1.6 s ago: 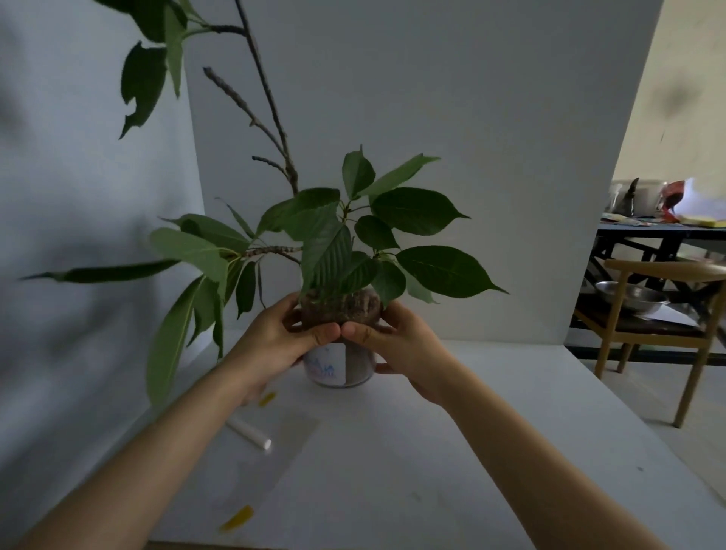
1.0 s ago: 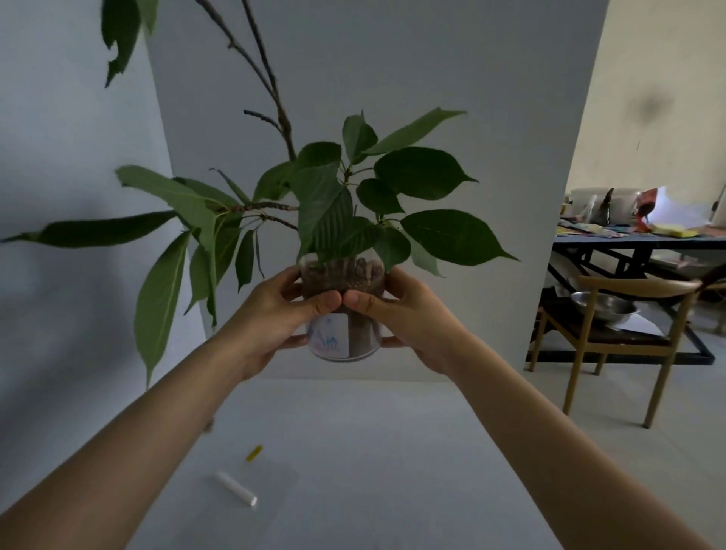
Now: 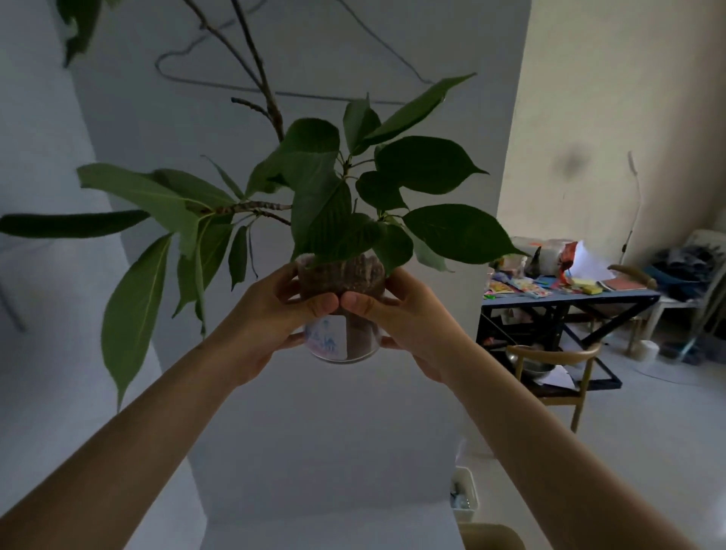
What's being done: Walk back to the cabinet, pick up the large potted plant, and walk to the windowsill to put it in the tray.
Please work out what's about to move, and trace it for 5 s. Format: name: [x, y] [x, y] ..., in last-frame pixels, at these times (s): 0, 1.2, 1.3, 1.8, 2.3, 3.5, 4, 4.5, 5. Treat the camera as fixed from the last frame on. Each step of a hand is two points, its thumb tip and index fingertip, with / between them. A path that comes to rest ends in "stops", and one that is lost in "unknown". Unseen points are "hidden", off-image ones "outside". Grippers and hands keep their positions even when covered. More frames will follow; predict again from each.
large leafy plant in a clear pot: [340, 280] outside outside hidden hidden outside outside outside outside
left hand: [336, 296]/[328, 261] outside outside unknown
right hand: [342, 291]/[355, 267] outside outside unknown

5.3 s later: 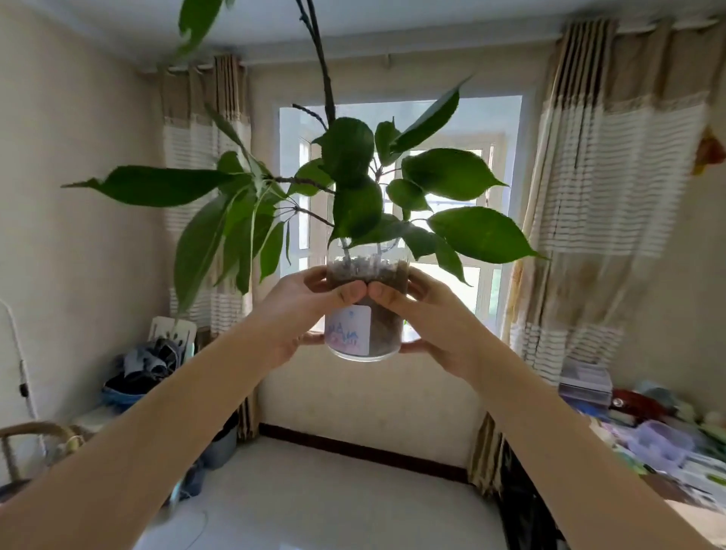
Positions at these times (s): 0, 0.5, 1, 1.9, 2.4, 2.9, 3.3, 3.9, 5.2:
large leafy plant in a clear pot: [366, 273] [378, 257] [362, 256] [357, 247] [351, 242] [350, 243] [356, 242] [355, 241] [357, 252]
left hand: [361, 288]/[353, 273] [377, 265]/[367, 257] [360, 261]/[358, 256] [357, 251]/[355, 248] [349, 245]/[349, 243] [348, 246]/[349, 244] [354, 244]/[354, 243] [353, 242]/[354, 241] [355, 254]/[357, 252]
right hand: [370, 284]/[374, 269] [380, 262]/[382, 255] [363, 261]/[366, 255] [357, 250]/[359, 246] [351, 245]/[354, 243] [350, 246]/[354, 244] [355, 244]/[359, 243] [355, 243]/[358, 242] [356, 253]/[358, 251]

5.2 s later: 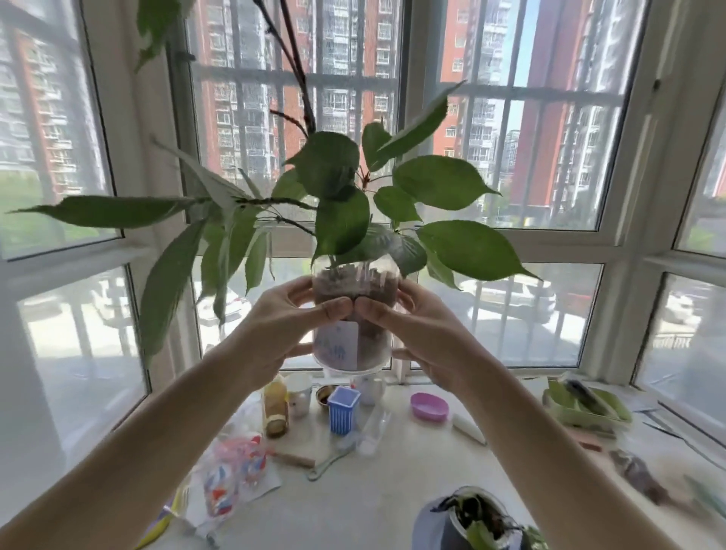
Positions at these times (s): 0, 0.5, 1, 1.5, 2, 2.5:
large leafy plant in a clear pot: [354, 287] [339, 408] [342, 492] [350, 522] outside outside
left hand: [346, 306]/[345, 284] [333, 428]/[330, 393] [338, 514]/[333, 476] outside/[342, 507] outside/[343, 527] outside/[344, 535]
right hand: [356, 298]/[364, 282] [341, 420]/[351, 401] [345, 509]/[349, 488] [350, 541]/[354, 513] outside outside

